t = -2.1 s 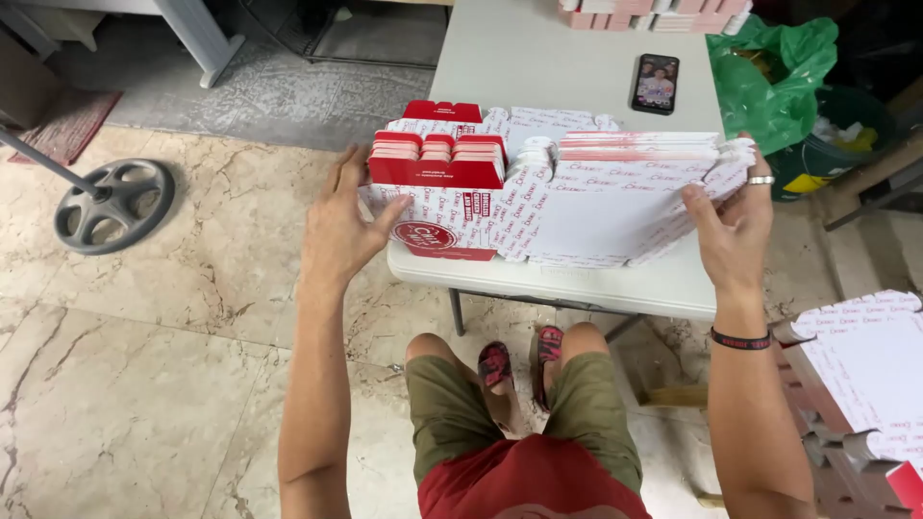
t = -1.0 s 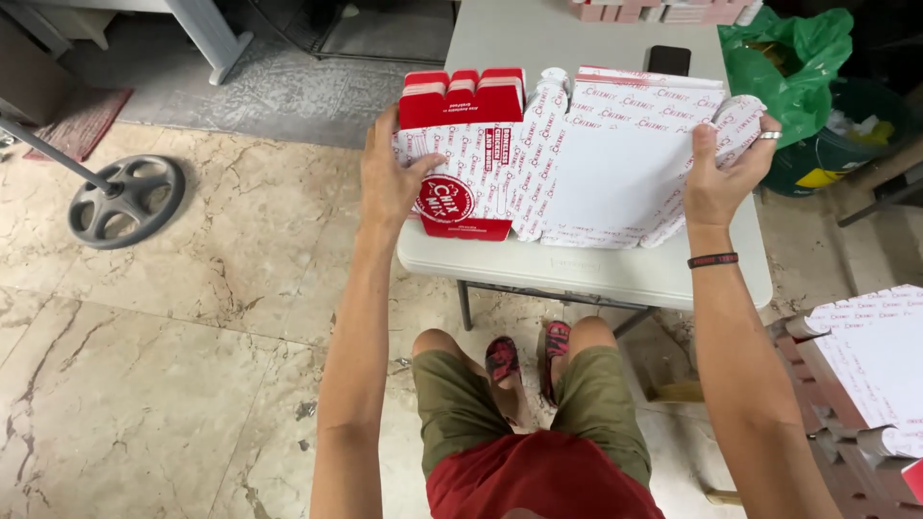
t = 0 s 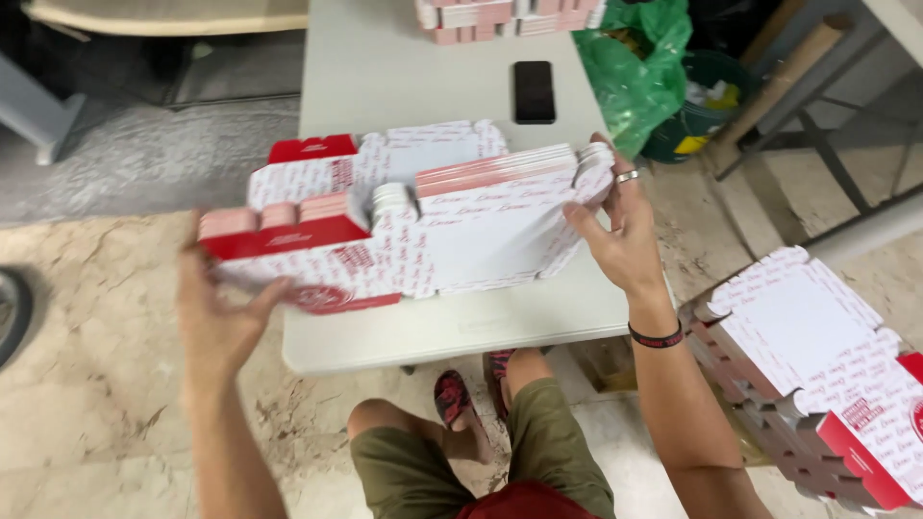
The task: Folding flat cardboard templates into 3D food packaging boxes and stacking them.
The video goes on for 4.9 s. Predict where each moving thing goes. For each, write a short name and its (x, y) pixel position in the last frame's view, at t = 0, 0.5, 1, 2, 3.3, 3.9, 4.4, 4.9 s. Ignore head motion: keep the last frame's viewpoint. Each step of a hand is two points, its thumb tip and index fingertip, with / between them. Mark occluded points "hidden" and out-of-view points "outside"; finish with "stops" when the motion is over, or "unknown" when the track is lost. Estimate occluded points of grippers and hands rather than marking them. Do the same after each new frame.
bundle of flat red-and-white box templates: (415, 238) (415, 234) (415, 243) outside outside outside (459, 479) (477, 489)
left hand: (293, 282)/(219, 227) (310, 279)/(276, 234) (301, 281)/(260, 248) outside/(379, 509) (438, 441)/(436, 435) (410, 416)/(415, 437) (417, 402)/(414, 437) (409, 405)/(417, 427)
right hand: (563, 208)/(599, 139) (543, 221)/(558, 196) (580, 210)/(615, 150) (571, 453)/(589, 475) (445, 497)/(488, 466) (451, 454)/(462, 434) unknown

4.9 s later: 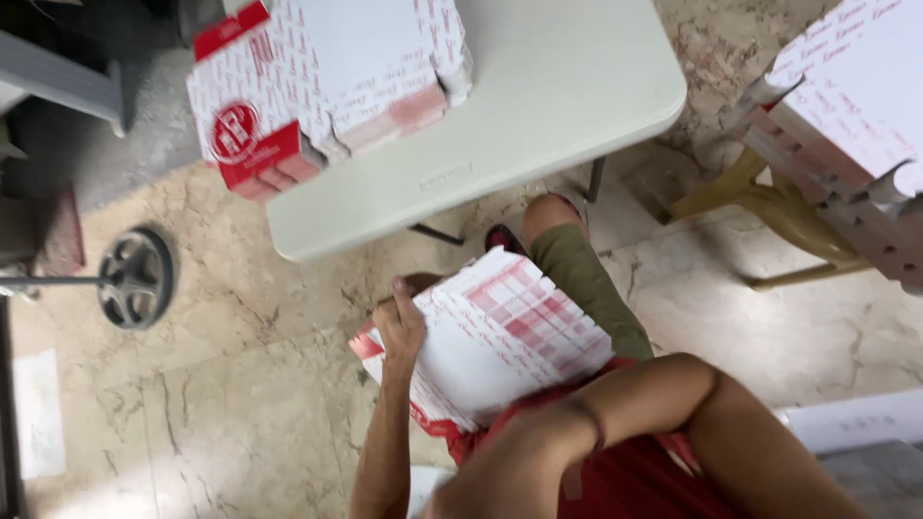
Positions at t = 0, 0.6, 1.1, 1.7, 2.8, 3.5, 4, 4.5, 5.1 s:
bundle of flat red-and-white box templates: (483, 343) (447, 370) (437, 412) (450, 407) (442, 406) (437, 405) (428, 406) (428, 405) (460, 379)
left hand: (396, 280)/(420, 298) (378, 310)/(413, 336) (343, 366)/(383, 389) (345, 375)/(380, 392) (343, 379)/(377, 397) (341, 379)/(375, 397) (345, 374)/(380, 391) (343, 375)/(379, 391) (351, 315)/(387, 343)

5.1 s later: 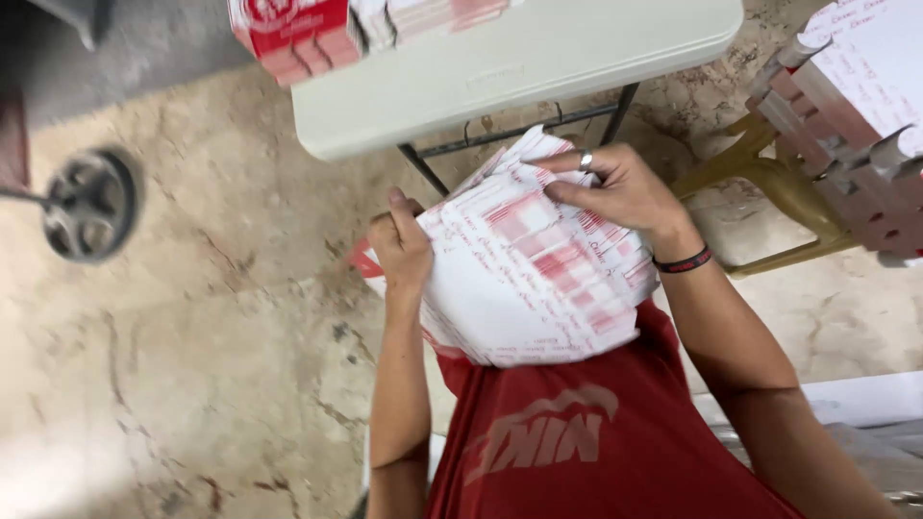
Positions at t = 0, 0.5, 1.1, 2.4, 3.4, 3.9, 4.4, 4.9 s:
bundle of flat red-and-white box templates: (508, 262) (513, 264) (505, 282) (494, 289) stops
left hand: (396, 195)/(424, 236) (398, 206)/(437, 242) (382, 249)/(422, 278) (389, 262)/(423, 288) (392, 261)/(423, 291) (395, 263)/(422, 291) (396, 261)/(426, 288) (397, 263)/(428, 285)
right hand: (544, 194)/(529, 162) (564, 208)/(527, 183) (542, 282)/(520, 233) (535, 300)/(512, 244) (536, 298)/(509, 250) (530, 293)/(513, 247) (524, 269)/(499, 262) (523, 303)/(504, 256)

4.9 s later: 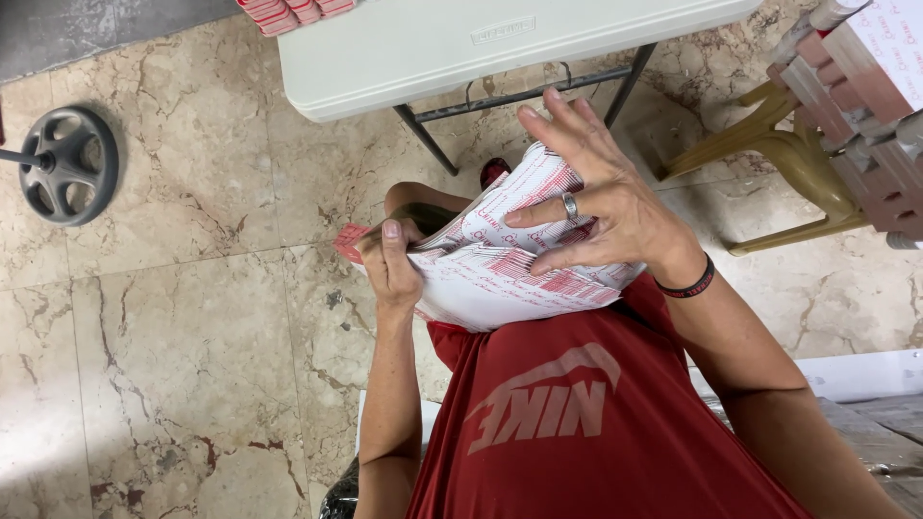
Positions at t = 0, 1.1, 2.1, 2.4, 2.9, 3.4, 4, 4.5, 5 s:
bundle of flat red-and-white box templates: (493, 259) (494, 260) (491, 260) (492, 260) (497, 244) (531, 234) (548, 208) stops
left hand: (392, 225)/(425, 250) (393, 223)/(425, 254) (394, 220)/(429, 249) (394, 220)/(427, 250) (421, 162)/(450, 191) (602, 119)/(597, 132) outside outside outside
right hand: (527, 272)/(509, 221) (519, 240)/(513, 225) (516, 270)/(496, 228) (517, 264)/(499, 230) (539, 196)/(532, 175) (592, 175)/(596, 146) (628, 168)/(637, 131) (615, 170)/(623, 139) (623, 175)/(632, 143)

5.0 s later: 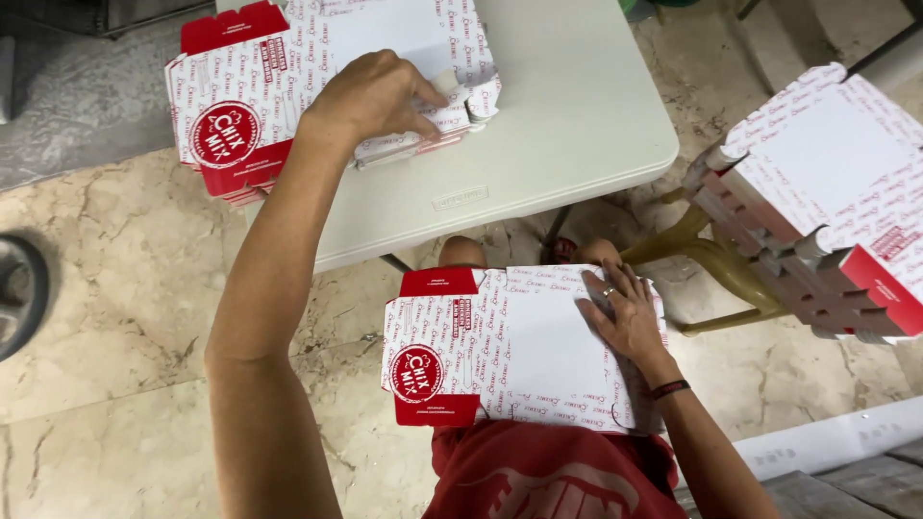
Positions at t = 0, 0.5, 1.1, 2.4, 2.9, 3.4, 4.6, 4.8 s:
bundle of flat red-and-white box templates: (519, 347) (522, 354) (528, 351) hidden hidden (749, 146) (882, 192) (877, 198)
single flat red-and-white box template: (329, 79) (331, 78) (520, 343) hidden hidden hidden hidden hidden
left hand: (433, 145)/(441, 108) (403, 110)/(389, 111) (433, 317)/(380, 304) unknown
right hand: (582, 308)/(585, 277) (599, 303)/(603, 258) (598, 328)/(634, 299) unknown

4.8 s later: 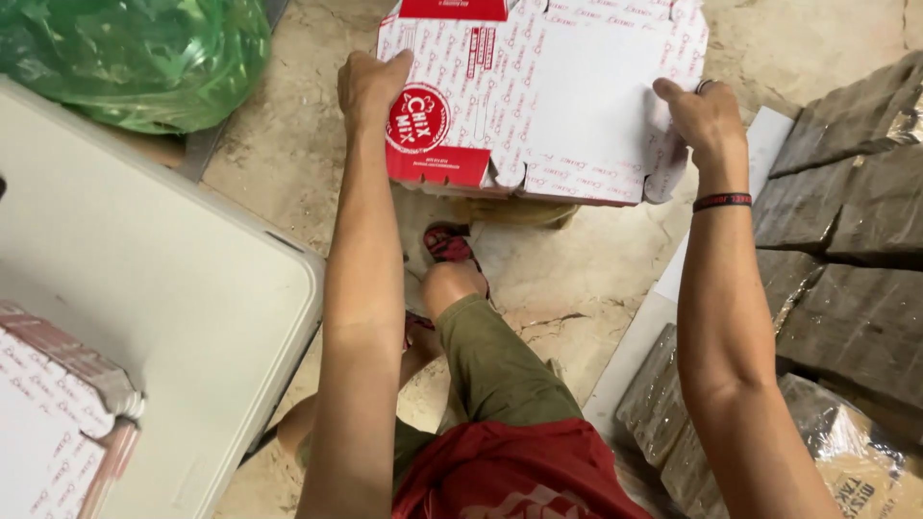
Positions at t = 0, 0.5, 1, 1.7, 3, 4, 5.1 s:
left hand: (407, 55)/(394, 80) (440, 174)/(366, 110) (433, 192)/(364, 121) (422, 195)/(401, 173) (412, 195)/(403, 184) (367, 105)/(329, 93) (454, 178)/(455, 168)
right hand: (660, 84)/(679, 105) (678, 83)/(679, 89) (679, 88)/(716, 89) (659, 211)/(678, 209) (656, 215)/(678, 214) (735, 98)/(729, 111) outside

